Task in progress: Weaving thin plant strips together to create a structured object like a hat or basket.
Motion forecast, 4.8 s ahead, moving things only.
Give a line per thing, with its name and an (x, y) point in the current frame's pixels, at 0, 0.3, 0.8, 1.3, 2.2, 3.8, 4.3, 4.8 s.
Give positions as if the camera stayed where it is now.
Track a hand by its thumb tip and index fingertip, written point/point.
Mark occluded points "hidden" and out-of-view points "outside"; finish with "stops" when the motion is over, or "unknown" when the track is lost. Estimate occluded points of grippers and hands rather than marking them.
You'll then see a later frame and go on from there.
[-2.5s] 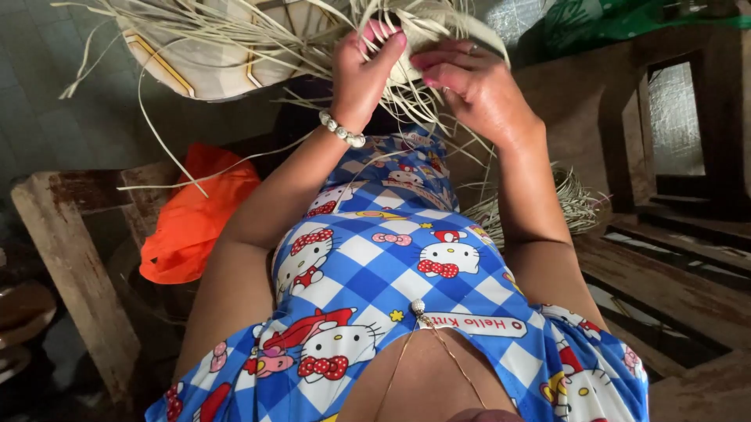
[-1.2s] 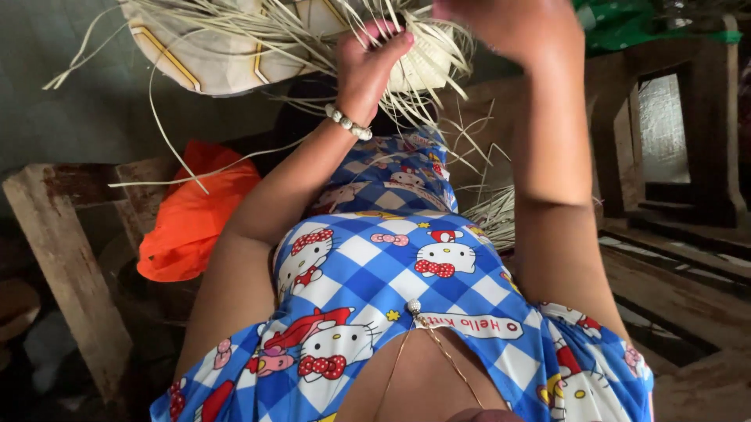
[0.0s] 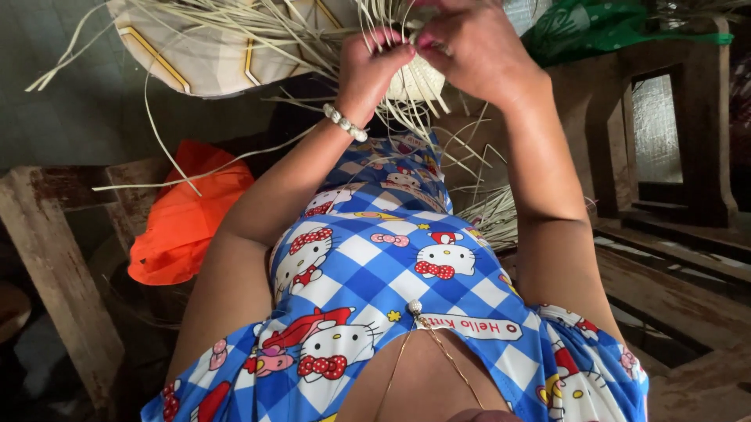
partly woven straw basket: (413, 73) (414, 67) (422, 49) (412, 66) (420, 67) (409, 51) (394, 48) (396, 45)
left hand: (415, 51)/(413, 48) (405, 43)/(407, 43) (406, 36)/(399, 27) (396, 41)/(401, 34) (407, 58)/(385, 88) (378, 45)/(375, 44) (347, 30)/(343, 46) (354, 36)/(349, 49)
right hand: (420, 51)/(422, 46) (440, 56)/(446, 49) (317, 203)/(320, 195) (446, 67)/(424, 50) (404, 44)/(406, 39) (417, 44)/(416, 45) unknown

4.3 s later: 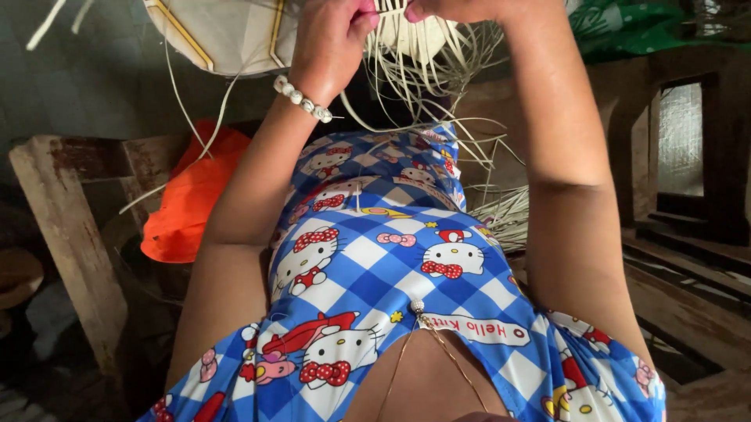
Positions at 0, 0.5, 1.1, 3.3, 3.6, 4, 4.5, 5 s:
partly woven straw basket: (415, 33) (418, 31) (420, 32) (431, 25) (423, 49) (424, 47) (422, 52) (418, 55)
left hand: (368, 12)/(363, 28) (375, 18)/(369, 32) (382, 28)/(381, 43) (392, 33)/(393, 39) (379, 48)/(377, 47) (388, 51)/(383, 65) (382, 84)/(403, 16) (407, 53)/(407, 19)

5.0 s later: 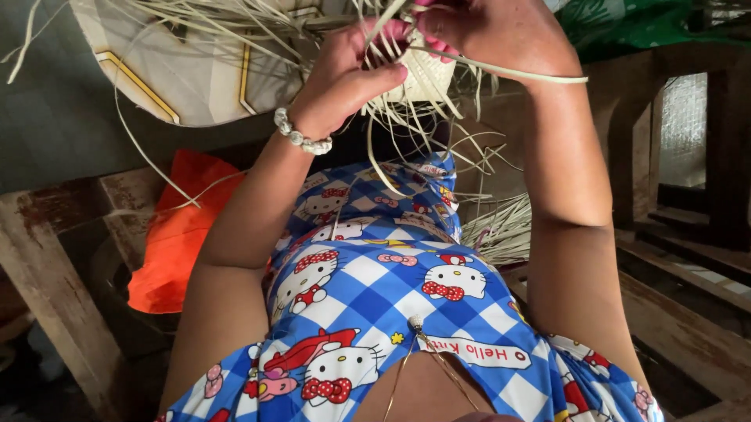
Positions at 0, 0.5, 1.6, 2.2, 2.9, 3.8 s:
partly woven straw basket: (419, 70) (414, 67) (409, 94) (407, 109) (410, 23) (429, 2)
left hand: (407, 69)/(407, 30) (409, 57)/(403, 43) (410, 89)/(408, 75) (402, 89)/(401, 87) (408, 8)/(399, 4) outside
right hand: (422, 19)/(420, 10) (426, 25)/(421, 14) (413, 65)/(413, 63) (410, 83)/(408, 79) (413, 24)/outside (455, 18)/(469, 6)

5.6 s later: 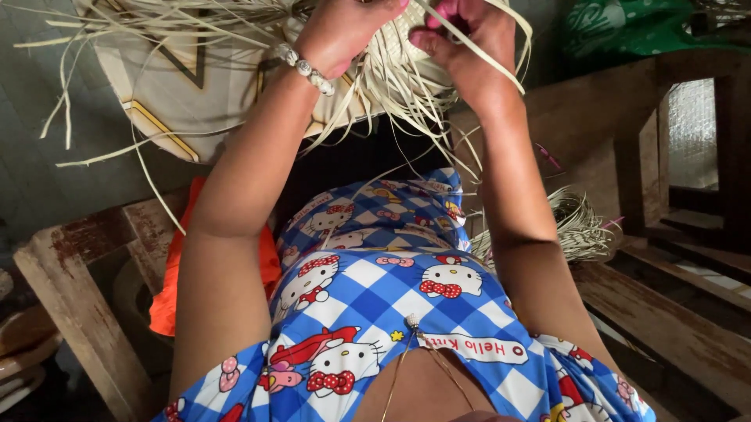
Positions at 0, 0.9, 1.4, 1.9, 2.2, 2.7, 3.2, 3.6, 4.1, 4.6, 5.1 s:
partly woven straw basket: (405, 45) (400, 44) (416, 59) (396, 57) (398, 51) (396, 62) (403, 64) (402, 70) (414, 66) (425, 64) (416, 70)
left hand: (407, 0)/outside (406, 7)/(398, 8) (409, 23)/(398, 2) (358, 70)/(356, 83) (207, 23)/(211, 72) (387, 37)/(382, 32) (389, 42)/(382, 56) (398, 43)/(395, 47) (413, 39)/(409, 31) (409, 55)/(402, 42) (395, 66)/(362, 58)
right hand: (414, 35)/(431, 30) (415, 33)/(427, 33) (418, 24)/(433, 6) (395, 32)/(416, 15) (397, 30)/(416, 8) (407, 32)/(407, 16) unknown

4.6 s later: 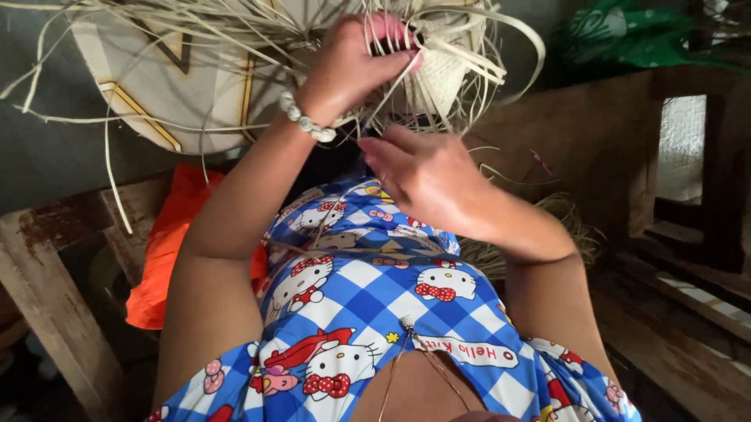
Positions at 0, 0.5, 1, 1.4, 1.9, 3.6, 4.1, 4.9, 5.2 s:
partly woven straw basket: (437, 68) (427, 73) (422, 66) (415, 68) (419, 67) (423, 87) (424, 88) (409, 101) (405, 100)
left hand: (418, 57)/(412, 43) (404, 68)/(371, 57) (382, 47)/(357, 25) (366, 35)/(354, 12) (390, 64)/(372, 38) (398, 65)/(402, 59) (395, 69)/(398, 61) (401, 88)/(412, 65) (396, 86)/(402, 59)
right hand: (384, 144)/(364, 140) (377, 135)/(365, 120) (433, 105)/(422, 104) (452, 75)/(449, 75) (477, 33)/(477, 36) unknown

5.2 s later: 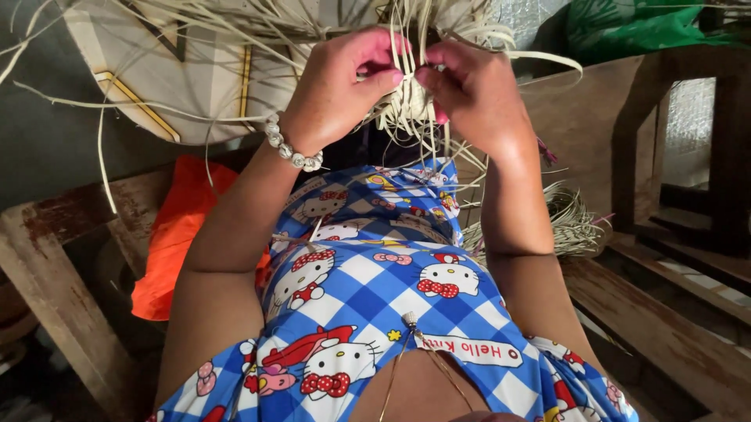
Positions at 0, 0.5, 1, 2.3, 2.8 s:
partly woven straw basket: (411, 91) (428, 83) (431, 85) (427, 88) (424, 72)
left hand: (401, 77)/(409, 48) (411, 68)/(415, 70) (413, 69)/(414, 74) (427, 79)/(427, 88) (424, 55)/(425, 56)
right hand: (421, 74)/(418, 74) (469, 47)/(466, 42) (454, 66)/(454, 55) (427, 107)/(439, 103) (432, 65)/(434, 62)

